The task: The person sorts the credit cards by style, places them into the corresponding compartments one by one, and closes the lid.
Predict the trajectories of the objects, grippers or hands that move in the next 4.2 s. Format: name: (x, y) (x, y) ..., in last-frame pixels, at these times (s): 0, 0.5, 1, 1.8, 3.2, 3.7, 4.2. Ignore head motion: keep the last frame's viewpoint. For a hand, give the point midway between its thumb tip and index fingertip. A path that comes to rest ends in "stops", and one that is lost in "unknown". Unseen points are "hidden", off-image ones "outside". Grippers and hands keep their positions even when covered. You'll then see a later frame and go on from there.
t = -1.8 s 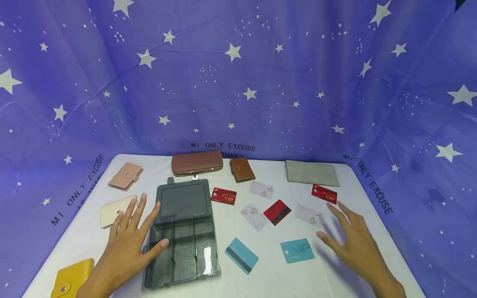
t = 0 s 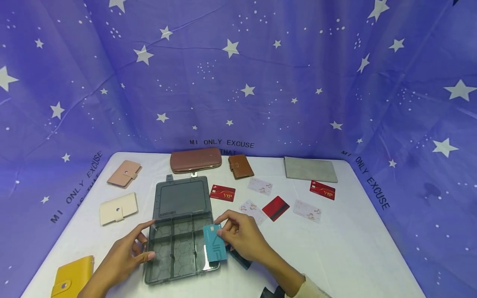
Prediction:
teal VIP card: (215, 243) (205, 252) (206, 252) (206, 252) hidden hidden hidden
teal card with magnetic stripe: (241, 258) (241, 258) (241, 258) (236, 247) (208, 251) stops
right hand: (226, 229) (214, 241) (236, 234) (245, 244) (216, 240) (229, 218) (263, 184)

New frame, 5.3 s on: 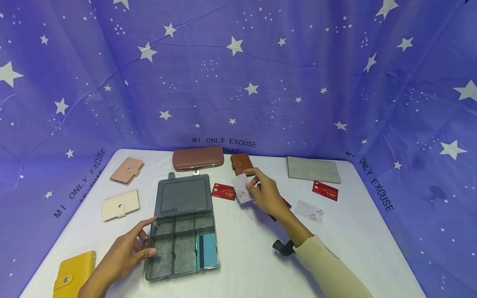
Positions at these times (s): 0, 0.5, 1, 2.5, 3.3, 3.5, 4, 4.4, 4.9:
white floral card: (242, 188) (209, 219) (186, 251) (186, 257) stops
red VIP card: (224, 192) (224, 192) (224, 192) (220, 190) (210, 191) (199, 204) (168, 250) (163, 258) (162, 259)
right hand: (256, 179) (220, 209) (197, 241) (231, 189) (220, 182) (207, 194) (179, 237) (173, 243) (186, 231)

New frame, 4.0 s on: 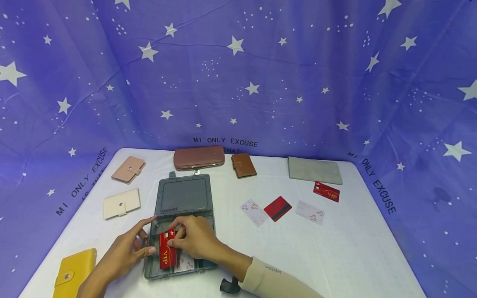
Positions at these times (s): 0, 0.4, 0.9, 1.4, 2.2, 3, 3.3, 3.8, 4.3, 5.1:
red VIP card: (168, 249) (162, 257) stops
white floral card: (254, 212) (254, 212) (254, 212) (250, 211) (244, 209) (196, 235) (184, 250) (184, 255) stops
right hand: (178, 236) (173, 242) (186, 230) (241, 207) (255, 209) (209, 223) (195, 239) (195, 243) (239, 221) (279, 211)

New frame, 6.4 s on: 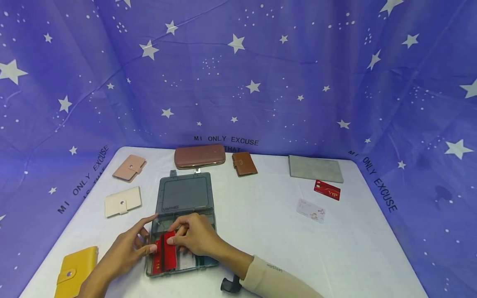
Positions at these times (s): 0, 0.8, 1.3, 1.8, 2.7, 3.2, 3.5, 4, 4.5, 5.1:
white floral card: (312, 210) (312, 210) hidden hidden (205, 238) (184, 251) stops
red VIP card: (327, 190) (327, 190) (327, 190) (327, 190) (327, 190) (327, 190) (327, 190) (327, 190) (323, 187) (292, 209)
right hand: (178, 238) (232, 211) (300, 203) (313, 210) (219, 228) (209, 232) (247, 209) (318, 188) (336, 189) (304, 200)

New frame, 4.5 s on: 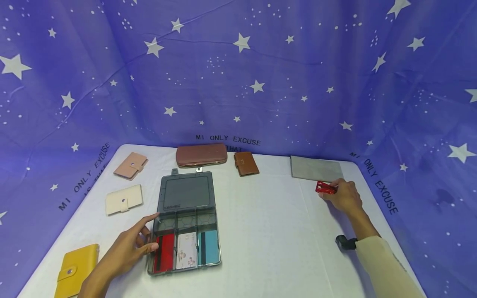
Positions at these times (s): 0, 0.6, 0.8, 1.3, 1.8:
red VIP card: (326, 189) (295, 210) (271, 215) (195, 240) (164, 254)
right hand: (337, 191) (305, 201) (279, 204) (209, 225) unknown

